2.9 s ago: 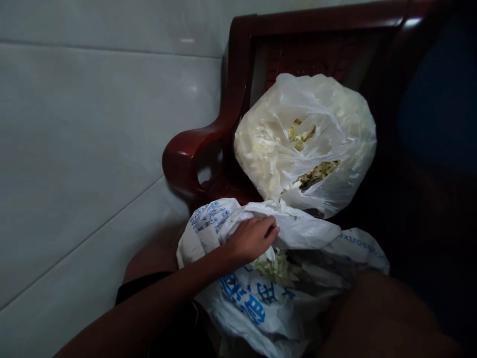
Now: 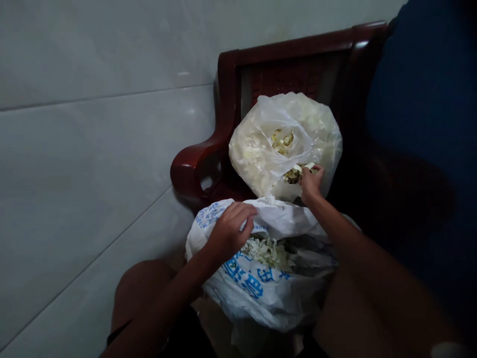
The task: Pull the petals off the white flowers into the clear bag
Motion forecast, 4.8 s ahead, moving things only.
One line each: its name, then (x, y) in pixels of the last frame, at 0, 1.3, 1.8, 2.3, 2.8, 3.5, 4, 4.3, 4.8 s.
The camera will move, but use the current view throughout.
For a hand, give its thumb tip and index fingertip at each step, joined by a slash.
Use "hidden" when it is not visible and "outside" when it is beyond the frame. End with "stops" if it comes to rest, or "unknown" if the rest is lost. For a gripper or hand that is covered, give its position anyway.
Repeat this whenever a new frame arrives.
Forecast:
white layered flower: (307, 169) (248, 186) (252, 191) (255, 189) (254, 192) (256, 189) (258, 188) (257, 187) (253, 181)
left hand: (251, 218)/(259, 214) (247, 180)/(251, 178) (252, 183)/(252, 183) (258, 187)/(256, 181) (255, 188)/(253, 186) (255, 181)/(255, 179) (256, 181)/(257, 178) (257, 182)/(256, 178) (252, 178)/(251, 171)
right hand: (302, 168)/(309, 163) (250, 187)/(248, 184) (253, 189)/(253, 193) (257, 190)/(255, 192) (254, 191)/(251, 194) (256, 188)/(255, 184) (258, 186)/(258, 182) (258, 184)/(256, 186) (263, 173)/(262, 174)

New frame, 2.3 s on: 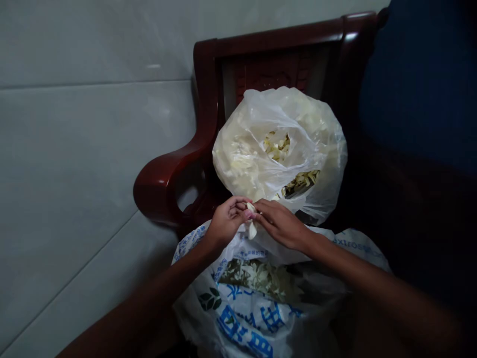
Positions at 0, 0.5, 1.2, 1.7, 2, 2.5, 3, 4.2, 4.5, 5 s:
white layered flower: (252, 217) (250, 220) (254, 217) (256, 216) (254, 214) (249, 207) (226, 201) (254, 217) (256, 218) (250, 209)
left hand: (256, 215)/(253, 205) (252, 214)/(249, 210) (251, 206)/(250, 201) (253, 206)/(253, 199) (254, 208)/(251, 199) (247, 202)/(245, 191) (226, 197)/(221, 190) (253, 209)/(252, 204) (252, 208)/(252, 206) (257, 212)/(250, 203)
right hand: (255, 218)/(251, 219) (250, 219)/(246, 221) (253, 215)/(252, 208) (256, 214)/(255, 205) (256, 210)/(253, 211) (263, 196)/(260, 197) (306, 176)/(310, 174) (257, 216)/(256, 213) (256, 216)/(257, 217) (258, 214)/(253, 213)

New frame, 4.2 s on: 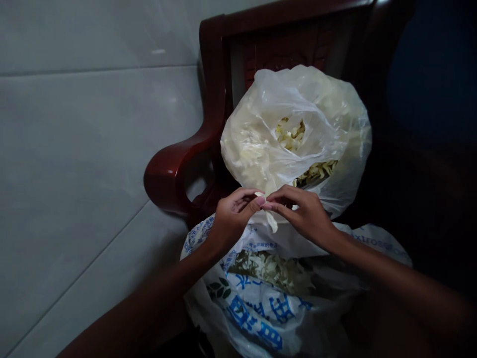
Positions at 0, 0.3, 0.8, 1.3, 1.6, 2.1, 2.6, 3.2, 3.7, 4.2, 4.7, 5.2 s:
white layered flower: (265, 209) (268, 210) (260, 200) (261, 203) (266, 213) (252, 204) (266, 213) (272, 215) (268, 217) (221, 186) (251, 202) (264, 209)
left hand: (264, 200)/(263, 195) (263, 199)/(263, 197) (268, 204)/(261, 194) (261, 198)/(258, 195) (263, 208)/(258, 204) (249, 200)/(239, 203) (266, 209)/(269, 204) (267, 212)/(273, 206) (273, 214)/(273, 211) (220, 178)/(222, 181) (252, 196)/(253, 203) (264, 210)/(271, 213)
right hand: (268, 208)/(266, 205) (268, 207)/(268, 209) (270, 206)/(264, 204) (266, 199)/(264, 203) (263, 211)/(265, 212) (275, 209)/(272, 212) (270, 205)/(266, 204) (272, 205)/(272, 205) (273, 207)/(268, 209) (385, 156)/(365, 154) (268, 256)/(265, 258) (269, 218)/(273, 218)

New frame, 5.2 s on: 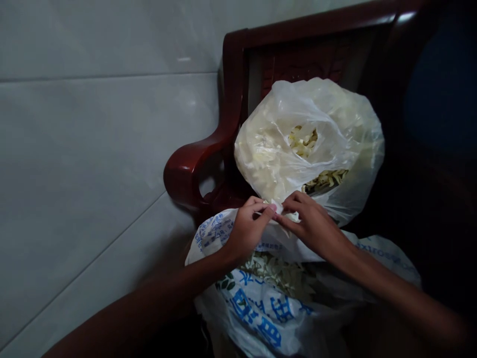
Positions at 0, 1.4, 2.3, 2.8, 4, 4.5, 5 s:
white layered flower: (274, 208) (271, 215) (277, 216) (278, 216) (267, 217) (266, 218) (264, 214)
left hand: (274, 208)/(280, 213) (272, 211)/(268, 197) (274, 208)/(271, 199) (275, 211)/(272, 201) (264, 207)/(266, 200) (264, 204)/(262, 200) (267, 207)/(258, 198)
right hand: (278, 217)/(281, 217) (270, 214)/(271, 211) (277, 212)/(275, 213) (278, 214)/(278, 217) (269, 213)/(271, 208) (269, 212)/(268, 208) (276, 205)/(271, 207)

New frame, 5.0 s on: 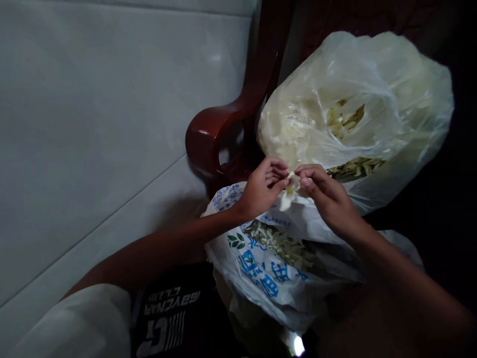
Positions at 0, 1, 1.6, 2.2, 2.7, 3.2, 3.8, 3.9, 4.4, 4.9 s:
white layered flower: (289, 188) (287, 187) (292, 193) (295, 181) (296, 186) (291, 190) (296, 189) (297, 188) (261, 163) (288, 179)
left hand: (293, 181)/(286, 171) (290, 175)/(290, 171) (294, 176)/(293, 173) (295, 178)/(290, 170) (293, 172)/(297, 171) (291, 174)/(296, 180) (297, 178)/(298, 178) (300, 181)/(299, 179) (260, 156)/(260, 159) (284, 164)/(290, 177)
right hand: (305, 180)/(298, 182) (293, 187)/(292, 187) (294, 188)/(298, 184) (297, 181)/(293, 183) (302, 177)/(302, 175) (294, 181)/(297, 176) (301, 179)/(297, 179) (302, 178)/(297, 179) (384, 152)/(377, 160) (294, 185)/(296, 182)

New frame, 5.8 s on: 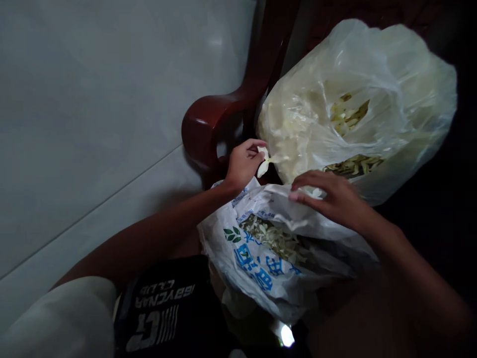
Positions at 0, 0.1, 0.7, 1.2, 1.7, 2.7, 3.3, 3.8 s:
white layered flower: (265, 161) (273, 168) (289, 186) (293, 185) (278, 164) (281, 176) (294, 177) (294, 174)
left hand: (267, 155)/(268, 145) (279, 165)/(277, 145) (289, 166)/(294, 169) (294, 167)/(295, 166) (286, 165)/(284, 158) (290, 169)/(287, 164) (292, 163)/(292, 161) (293, 171)/(295, 159)
right hand: (296, 199)/(294, 193) (301, 178)/(300, 171) (292, 182)/(289, 176) (296, 179)/(289, 175) (346, 153)/(343, 164) (283, 185)/(287, 182) (294, 175)/(291, 167) (299, 171)/(294, 173)

